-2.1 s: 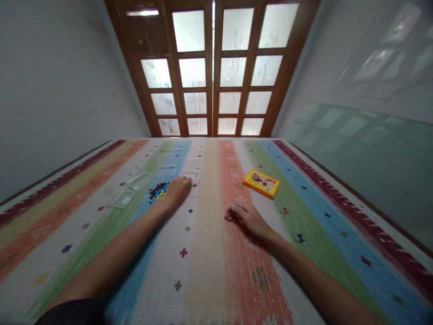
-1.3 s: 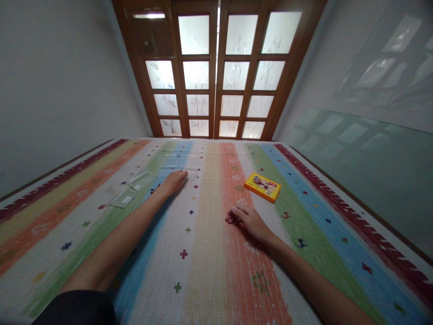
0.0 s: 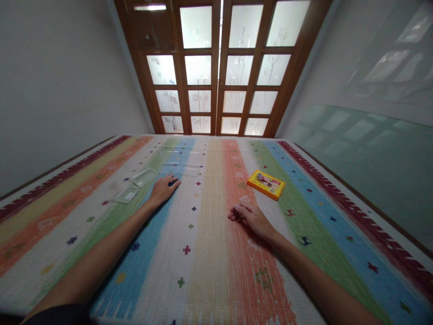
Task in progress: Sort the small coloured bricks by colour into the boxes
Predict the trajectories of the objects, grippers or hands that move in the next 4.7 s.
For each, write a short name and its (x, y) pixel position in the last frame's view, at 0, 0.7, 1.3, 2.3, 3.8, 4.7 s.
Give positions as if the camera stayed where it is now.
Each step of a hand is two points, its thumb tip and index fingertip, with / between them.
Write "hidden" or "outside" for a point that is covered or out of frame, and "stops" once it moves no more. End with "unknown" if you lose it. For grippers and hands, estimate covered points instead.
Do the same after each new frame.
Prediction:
pile of small mixed-colour bricks: (170, 183) (169, 189) (164, 188) (161, 186) (160, 186) (163, 191)
left hand: (179, 182)/(179, 181) (179, 189)/(180, 181) (173, 188)/(174, 179) (171, 185)/(170, 186) (167, 186)/(168, 184) (174, 195)/(173, 183)
right hand: (233, 205)/(232, 215) (232, 205)/(232, 215) (232, 205)/(230, 215) (233, 205)/(232, 215) (233, 205)/(232, 215) (266, 190)/(269, 180)

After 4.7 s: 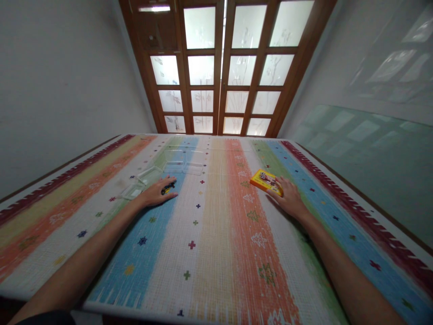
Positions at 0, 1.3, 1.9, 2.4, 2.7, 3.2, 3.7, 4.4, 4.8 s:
yellow hinged plastic box: (267, 182) (258, 191) (254, 189) (243, 198) (236, 205) (209, 186) (156, 169) (145, 164) (150, 166)
bunch of small green bricks: hidden (254, 190) (247, 197) (236, 207) (232, 214) (209, 196) (160, 179) stops
left hand: (177, 193)/(176, 182) (170, 175)/(173, 181) (166, 167)/(170, 176) (211, 194)/(211, 186) (220, 203)/(226, 191) (196, 191)/(197, 176) (148, 180)/(142, 166) (146, 180)/(138, 170) (148, 186)/(143, 174)
right hand: (268, 190)/(271, 180) (262, 189)/(265, 187) (267, 182)/(269, 194) (257, 188)/(255, 192) (251, 192)/(246, 189) (249, 190)/(245, 199) (247, 194)/(245, 202) stops

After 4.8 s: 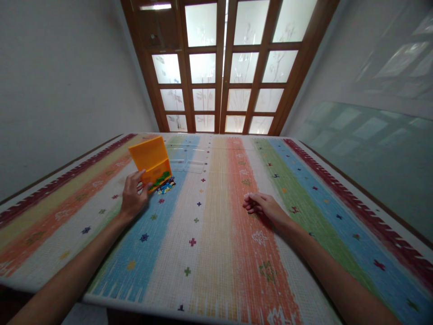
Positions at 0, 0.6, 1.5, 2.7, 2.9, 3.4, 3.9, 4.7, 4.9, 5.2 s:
yellow hinged plastic box: (152, 164) (159, 165) (163, 167) (231, 199) (230, 194) (228, 185) (223, 174) (220, 167) stops
pile of small mixed-colour bricks: (166, 187) (166, 187) (166, 187) (168, 187) (171, 187) (172, 181) stops
bunch of small green bricks: (161, 180) (165, 182) (166, 183) (171, 182) (174, 182) (175, 179) (175, 179) hidden hidden hidden
left hand: (150, 184)/(145, 172) (152, 186)/(151, 177) (147, 189)/(152, 182) (172, 193)/(169, 181) (176, 191)/(170, 180) (176, 184)/(177, 177) (176, 182)/(179, 180) stops
right hand: (248, 195)/(246, 203) (247, 195)/(245, 204) (247, 195)/(246, 204) (225, 222)/(229, 229) (225, 217)/(228, 222) (224, 204)/(225, 208) (218, 191)/(219, 194) (217, 181)/(217, 183) (215, 181)/(216, 184) (214, 183)/(214, 185)

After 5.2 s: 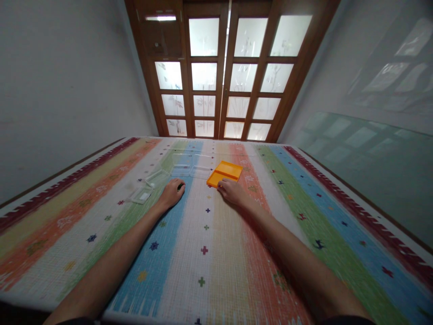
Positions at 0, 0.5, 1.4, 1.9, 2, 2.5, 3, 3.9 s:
left hand: (184, 187)/(186, 188) (183, 186)/(184, 183) (164, 167)/(171, 175) (208, 208)/(214, 203) (218, 212)/(222, 202) (228, 201)/(227, 190) (211, 222)/(218, 207) (217, 235)/(226, 213)
right hand: (219, 188)/(219, 191) (240, 192)/(237, 193) (278, 203)/(276, 207) (265, 210)/(261, 213) (263, 209)/(259, 212) (265, 211)/(261, 213) (256, 222)/(250, 216) (245, 235)/(236, 215)

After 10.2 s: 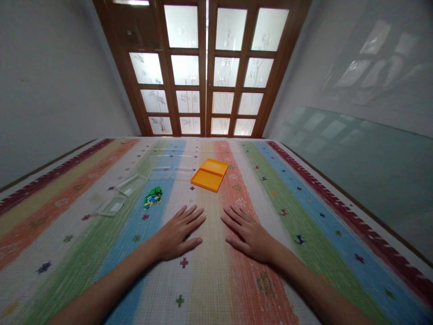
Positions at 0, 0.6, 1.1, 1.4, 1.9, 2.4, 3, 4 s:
pile of small mixed-colour bricks: (154, 198) (156, 194) (170, 198) (192, 214) (220, 239) (228, 235) (223, 241) (219, 236)
bunch of small green bricks: (156, 192) (157, 191) (170, 197) hidden hidden hidden (223, 237) (221, 230)
left hand: (200, 243)/(208, 218) (163, 196)/(160, 184) (177, 199)/(179, 191) (200, 216)/(204, 209) (228, 243)/(237, 235) (238, 241)/(240, 240) (230, 235)/(236, 233) (186, 211)/(178, 221)
right hand: (228, 239)/(219, 217) (228, 238)/(219, 217) (228, 238)/(219, 217) (229, 237)/(220, 219) (240, 223)/(230, 219) (242, 221)/(234, 221) (243, 222)/(234, 222) (226, 203)/(222, 203)

